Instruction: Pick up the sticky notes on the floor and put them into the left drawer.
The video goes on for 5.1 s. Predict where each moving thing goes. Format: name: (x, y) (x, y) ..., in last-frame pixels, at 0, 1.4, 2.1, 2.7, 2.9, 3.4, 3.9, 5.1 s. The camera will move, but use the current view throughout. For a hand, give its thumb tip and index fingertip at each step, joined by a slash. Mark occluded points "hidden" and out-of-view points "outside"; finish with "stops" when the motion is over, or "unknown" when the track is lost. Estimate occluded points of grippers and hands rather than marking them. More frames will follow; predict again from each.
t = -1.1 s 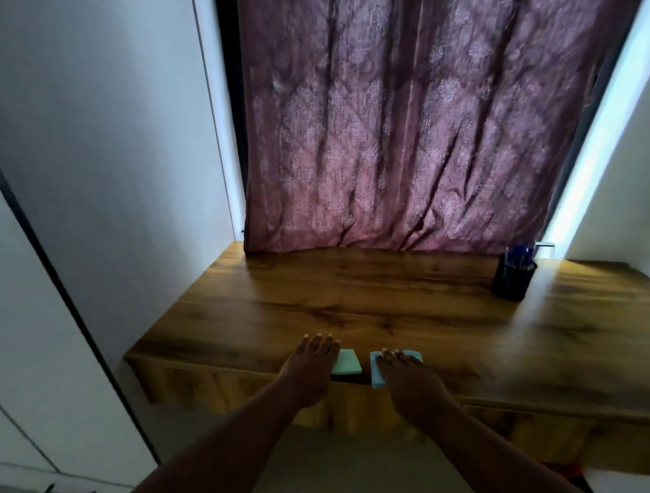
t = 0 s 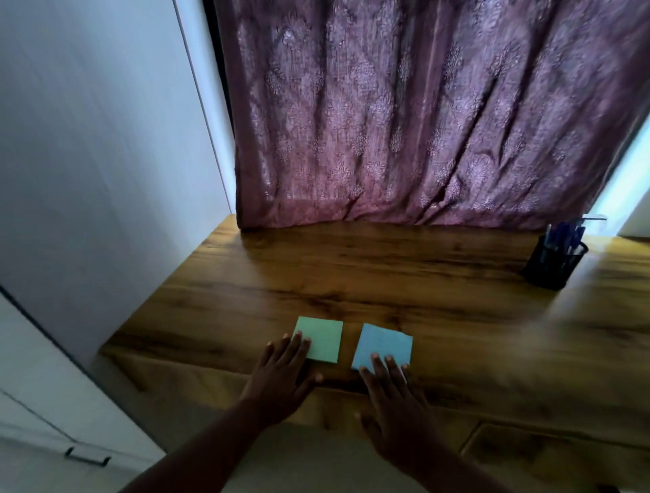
green sticky note pad: (318, 338) (318, 338) (318, 338) (318, 338) (318, 338) (321, 343) (298, 403) (224, 414)
blue sticky note pad: (383, 349) (383, 349) (383, 349) (383, 349) (383, 349) (384, 353) (401, 389) (352, 412)
wooden desk drawer: (320, 407) (319, 416) (277, 492) outside outside stops
left hand: (322, 376)/(305, 342) (346, 378)/(343, 331) (255, 470)/(259, 415) unknown
right hand: (359, 412)/(365, 368) (334, 447)/(339, 439) outside unknown

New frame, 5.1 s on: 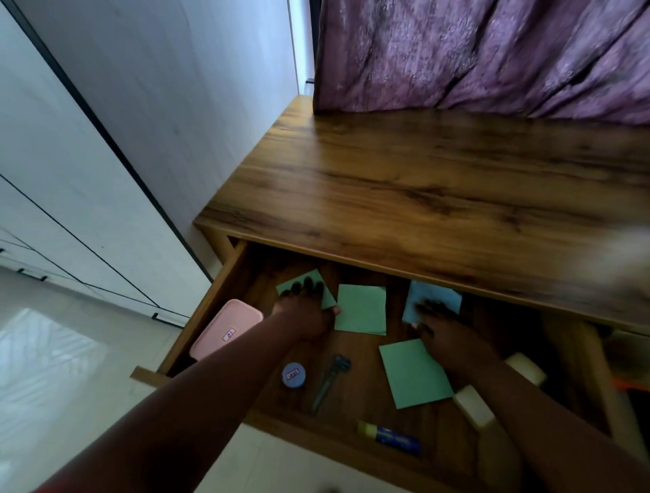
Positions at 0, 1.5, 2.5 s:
wooden desk drawer: (361, 396) (386, 324) (397, 296)
left hand: (335, 307)/(318, 277) (358, 310)/(335, 242) (376, 285)/(368, 243)
right hand: (416, 322)/(414, 301) (430, 343)/(454, 268) (435, 312)/(451, 258)

